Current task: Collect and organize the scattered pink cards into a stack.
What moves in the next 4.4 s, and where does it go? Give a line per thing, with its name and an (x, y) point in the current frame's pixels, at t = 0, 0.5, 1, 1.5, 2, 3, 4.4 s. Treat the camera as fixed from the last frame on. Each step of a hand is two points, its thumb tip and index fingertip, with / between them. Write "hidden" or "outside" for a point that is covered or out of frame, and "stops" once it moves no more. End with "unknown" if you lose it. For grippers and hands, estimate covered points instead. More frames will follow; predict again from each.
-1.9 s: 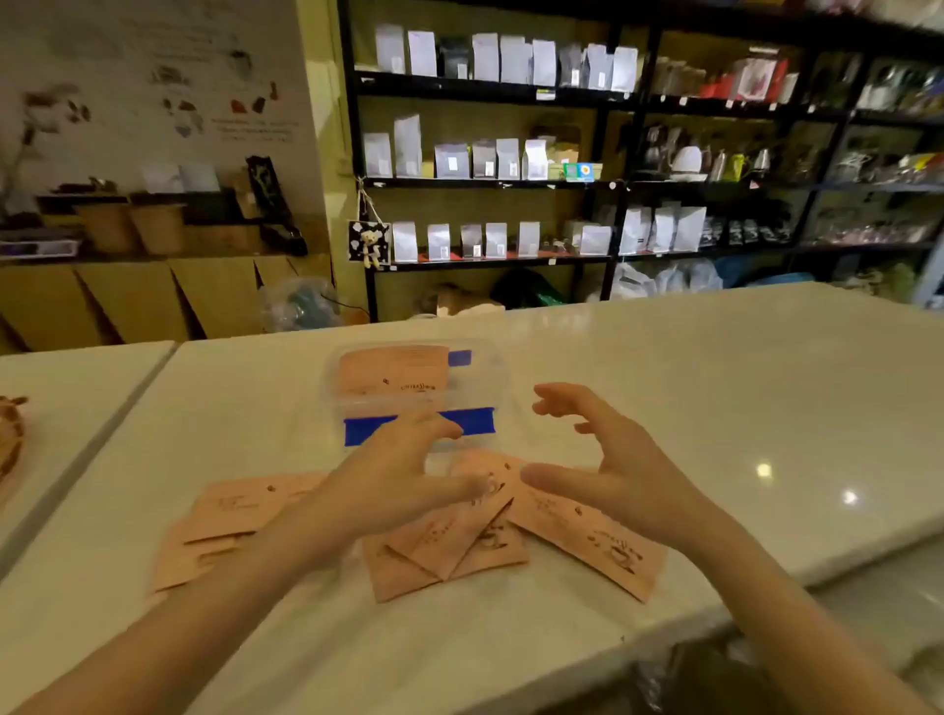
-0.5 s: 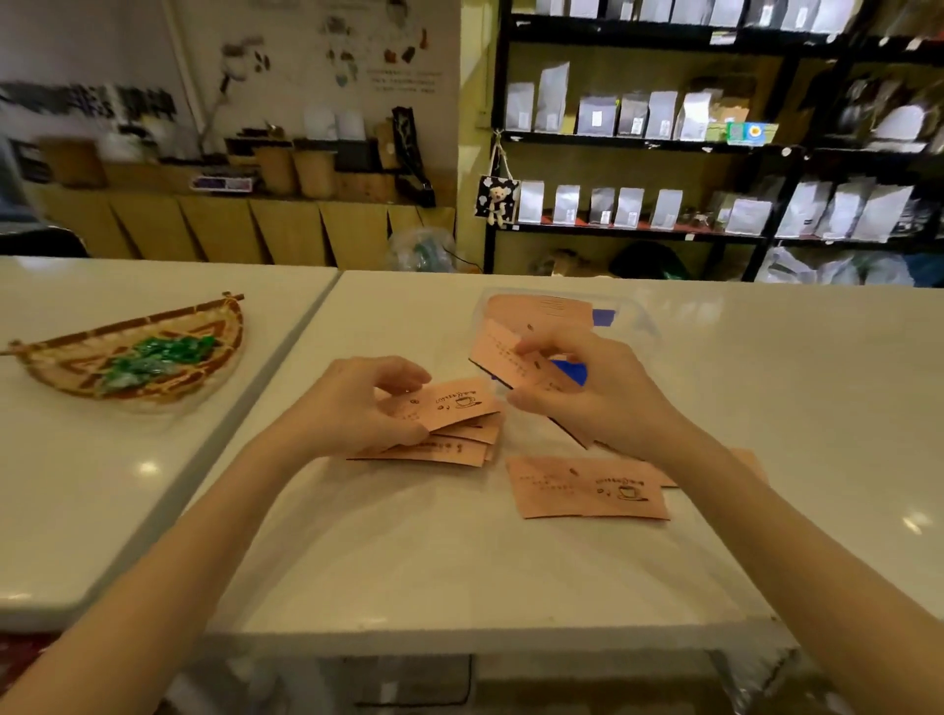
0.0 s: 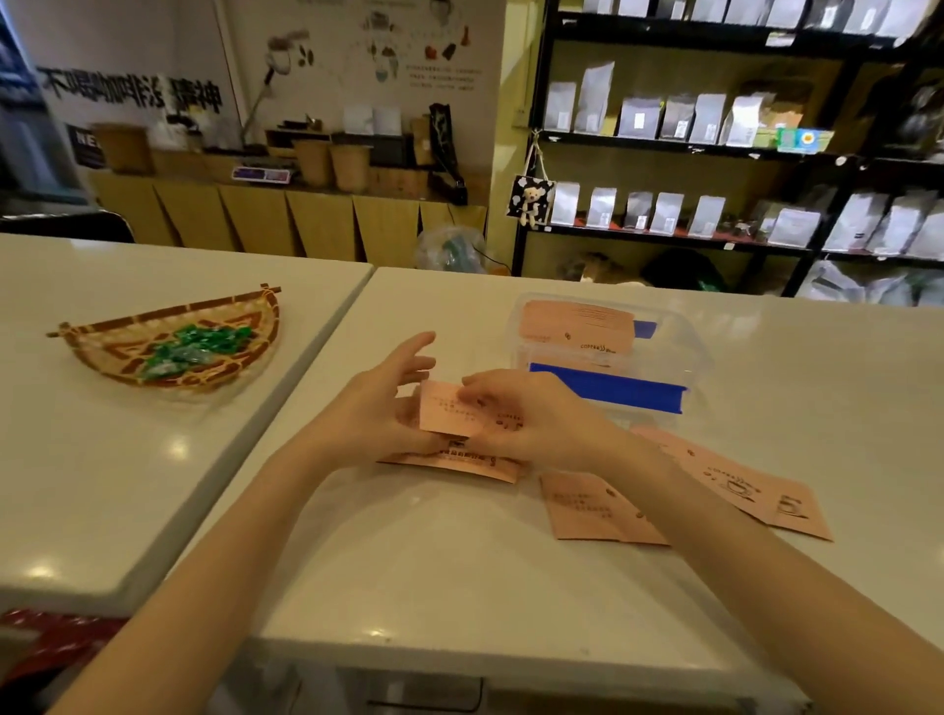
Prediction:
pink coffee card: (475, 413) (498, 420) (498, 420) (498, 420) hidden hidden hidden
pink coffee card: (608, 510) (608, 510) (635, 516) (669, 499) (543, 397) hidden hidden
pink coffee card: (705, 469) (705, 469) (705, 466) (714, 430) (601, 341) (508, 415) hidden
pink coffee card: (774, 501) (774, 501) (774, 501) (774, 501) (774, 501) (774, 501) (730, 428)
left hand: (451, 444)/(442, 332) (607, 463)/(615, 387) (664, 558)/(642, 480) (689, 533)/(676, 468) (553, 433)/(547, 365) (578, 440)/(571, 347) (676, 442)/(678, 375)
right hand: (461, 436)/(449, 384) (583, 428)/(574, 380) (687, 481)/(690, 432) (702, 434)/(696, 406) (602, 355)/(600, 334) (544, 429)/(537, 386) (708, 451)/(702, 412)

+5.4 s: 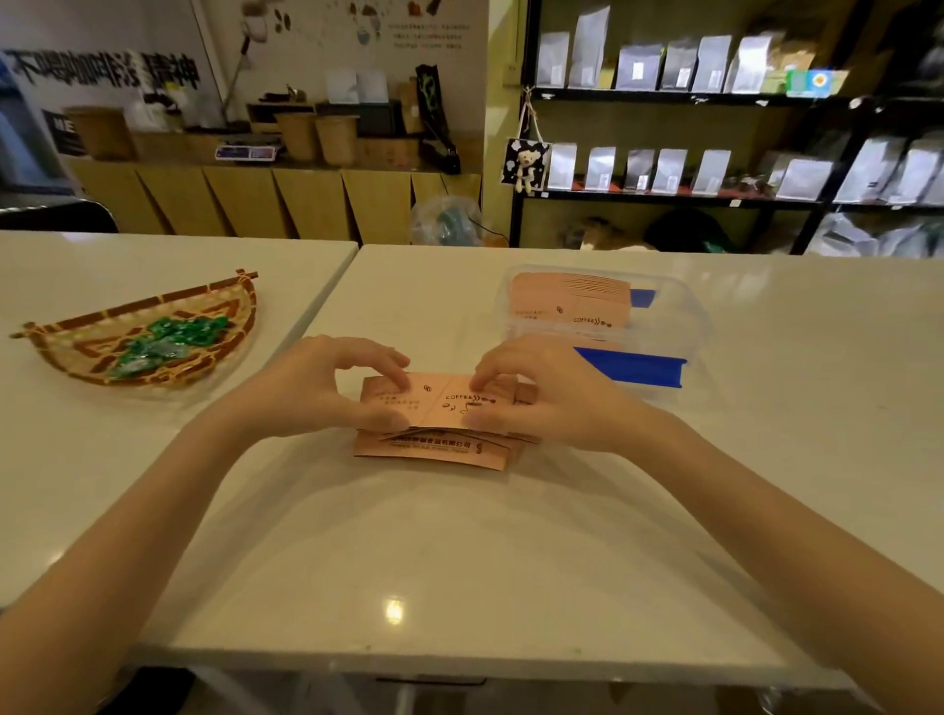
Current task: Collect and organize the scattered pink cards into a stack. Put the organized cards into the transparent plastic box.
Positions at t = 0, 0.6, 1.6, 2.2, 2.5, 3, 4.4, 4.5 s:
stack of pink coffee cards: (440, 436) (447, 432) (534, 406) (532, 411) (534, 408) (534, 408) (594, 264) (597, 255)
left hand: (417, 421)/(426, 385) (427, 423)/(439, 388) (514, 424)/(516, 337) (483, 447)/(474, 344) (525, 449)/(485, 344) (523, 454)/(484, 344) (555, 279)/(562, 251) (561, 267)/(565, 239)
right hand: (458, 409)/(461, 386) (479, 411)/(479, 363) (570, 423)/(562, 351) (575, 450)/(564, 365) (546, 437)/(553, 358) (548, 448)/(557, 359) (624, 270)/(612, 244) (626, 259)/(615, 235)

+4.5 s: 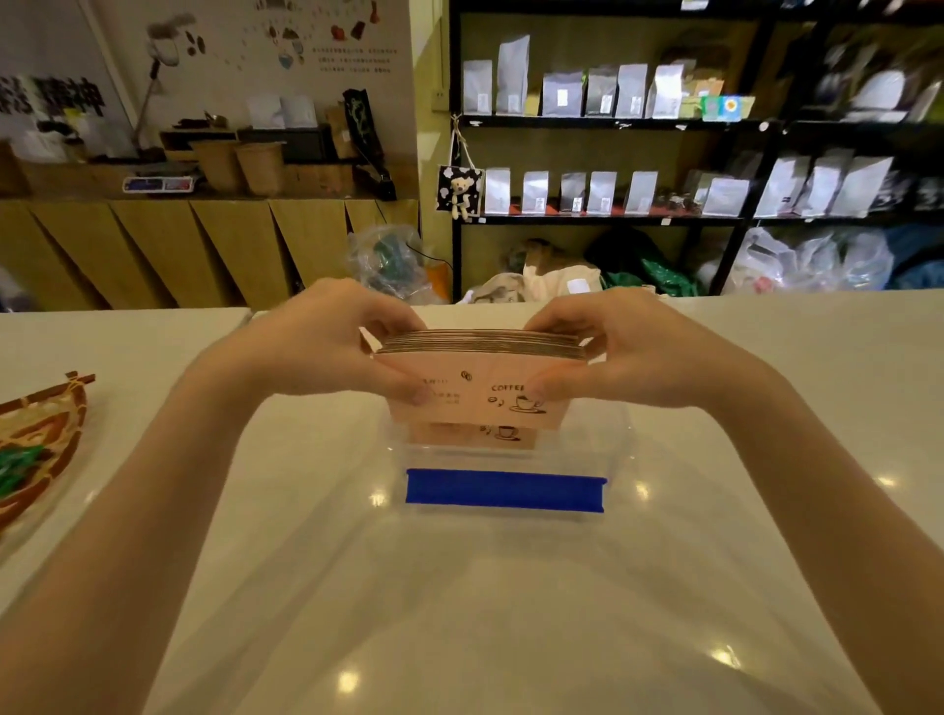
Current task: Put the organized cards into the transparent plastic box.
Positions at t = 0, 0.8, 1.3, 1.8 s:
stack of pink coffee cards: (481, 379) (482, 427) (482, 438) (478, 445)
left hand: (440, 390)/(447, 348) (447, 444)/(448, 396) (458, 462)/(442, 394) (422, 453)/(424, 395)
right hand: (517, 382)/(506, 343) (494, 440)/(492, 402) (499, 450)/(507, 405) (528, 373)/(541, 394)

